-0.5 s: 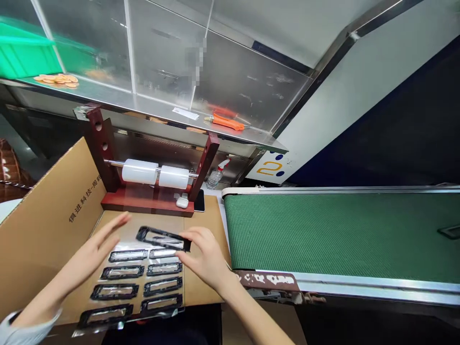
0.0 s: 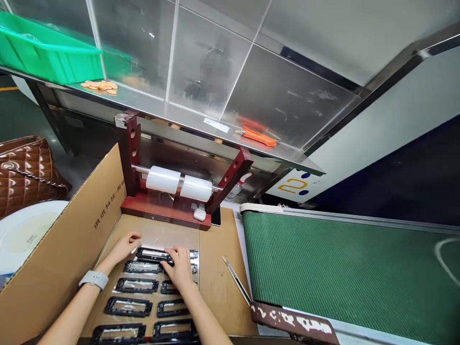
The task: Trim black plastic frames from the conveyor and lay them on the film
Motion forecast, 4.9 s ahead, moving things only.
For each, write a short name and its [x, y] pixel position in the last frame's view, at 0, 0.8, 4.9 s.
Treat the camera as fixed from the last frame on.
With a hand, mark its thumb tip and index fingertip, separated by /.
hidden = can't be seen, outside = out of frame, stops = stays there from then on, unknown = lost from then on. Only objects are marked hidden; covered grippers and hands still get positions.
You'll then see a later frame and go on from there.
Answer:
black plastic frame: [154, 255] [149, 249] [159, 271]

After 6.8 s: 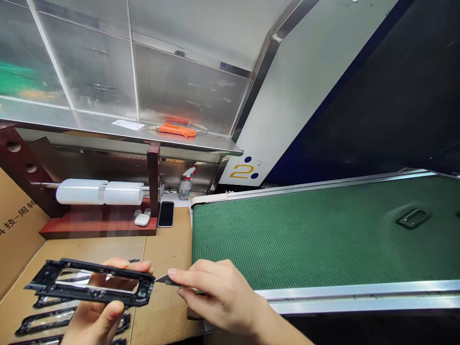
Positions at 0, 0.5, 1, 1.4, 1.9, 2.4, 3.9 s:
black plastic frame: [92, 282] [105, 269] [105, 264] [100, 274] [125, 266] [124, 272] [117, 270]
white utility knife: [187, 285] [204, 286] [202, 273] [200, 278] [183, 286] [178, 278] [173, 271]
left hand: [122, 289]/[119, 266] [136, 271]/[128, 255] [143, 266]/[138, 251] [142, 275]/[141, 275] [126, 269]/[136, 257] [125, 269]/[134, 254] [105, 252]/[112, 259]
right hand: [184, 287]/[169, 275] [190, 281]/[170, 266] [186, 281]/[170, 267] [182, 285]/[168, 269] [168, 283]/[160, 268] [156, 275]/[152, 274] [132, 271]/[129, 260]

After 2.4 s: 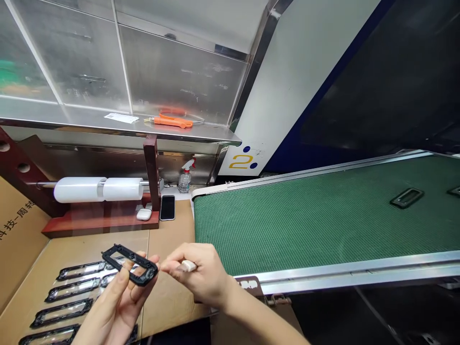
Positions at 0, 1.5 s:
left hand: [130, 261]/[138, 247] [110, 247]/[117, 254]
right hand: [161, 265]/[157, 264] [138, 264]/[134, 253]

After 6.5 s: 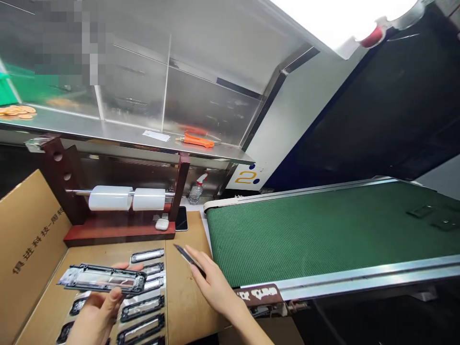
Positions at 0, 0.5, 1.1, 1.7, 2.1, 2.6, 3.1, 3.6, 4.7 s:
black plastic frame: [103, 279] [115, 283] [131, 286] [155, 280] [163, 258] [172, 255] [189, 265] [194, 278] [186, 282]
white utility knife: [191, 261] [198, 284] [207, 284] [212, 301] [219, 277] [228, 251] [238, 267] [241, 279] [223, 277]
left hand: [122, 277]/[125, 263] [131, 286]/[130, 266] [147, 290]/[145, 268] [169, 289]/[163, 263] [186, 262]/[180, 261] [183, 254]/[180, 251] [195, 264]/[193, 260] [199, 279]/[198, 269] [193, 292]/[193, 274]
right hand: [191, 265]/[183, 249] [203, 287]/[185, 278] [218, 289]/[200, 278] [222, 311]/[202, 290] [224, 270]/[207, 266] [236, 253]/[223, 245] [248, 276]/[230, 277] [248, 293]/[230, 292] [228, 281]/[217, 267]

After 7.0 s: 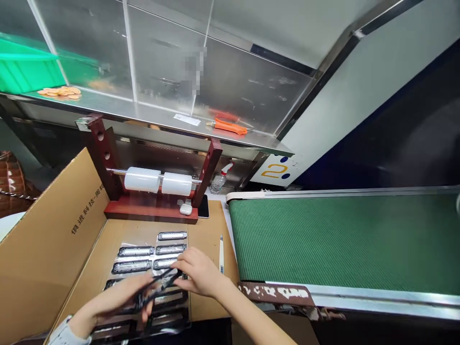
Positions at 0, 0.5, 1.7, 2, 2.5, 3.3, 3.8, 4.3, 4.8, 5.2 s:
black plastic frame: [157, 287] [142, 240] stops
white utility knife: [221, 255] [221, 255] [221, 255] [218, 249] [199, 286] [164, 310] [182, 307] [209, 302] [167, 288] [175, 287]
left hand: [149, 264]/[156, 282] [131, 228]/[130, 230] [140, 248]/[141, 237] [143, 250]/[141, 236] [139, 292]/[147, 278] [144, 319]/[152, 290] [144, 319]/[152, 290] [144, 315]/[152, 287] [149, 298]/[154, 273] [149, 299]/[155, 273]
right hand: [174, 276]/[172, 264] [152, 244]/[152, 236] [171, 236]/[173, 229] [218, 251]/[219, 245] [200, 287]/[192, 286] [167, 313]/[162, 308] [186, 310]/[179, 306] [213, 302]/[207, 303] [169, 293]/[163, 289] [177, 290]/[171, 289]

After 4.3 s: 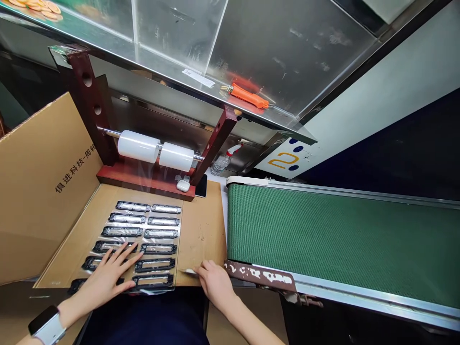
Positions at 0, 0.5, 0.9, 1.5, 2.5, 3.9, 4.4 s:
white utility knife: [195, 272] [156, 255] [164, 255] [188, 257] [176, 239] [182, 226] [175, 219]
left hand: [133, 273]/[142, 251] [138, 260]/[145, 240] [138, 260]/[146, 240] [137, 260]/[145, 240] [142, 243]/[148, 226] [145, 230]/[150, 214] [149, 217]/[152, 204]
right hand: [199, 272]/[193, 272] [157, 259]/[153, 255] [166, 258]/[160, 255] [194, 257]/[189, 256] [177, 242]/[171, 241] [186, 228]/[180, 227] [181, 220]/[176, 217]

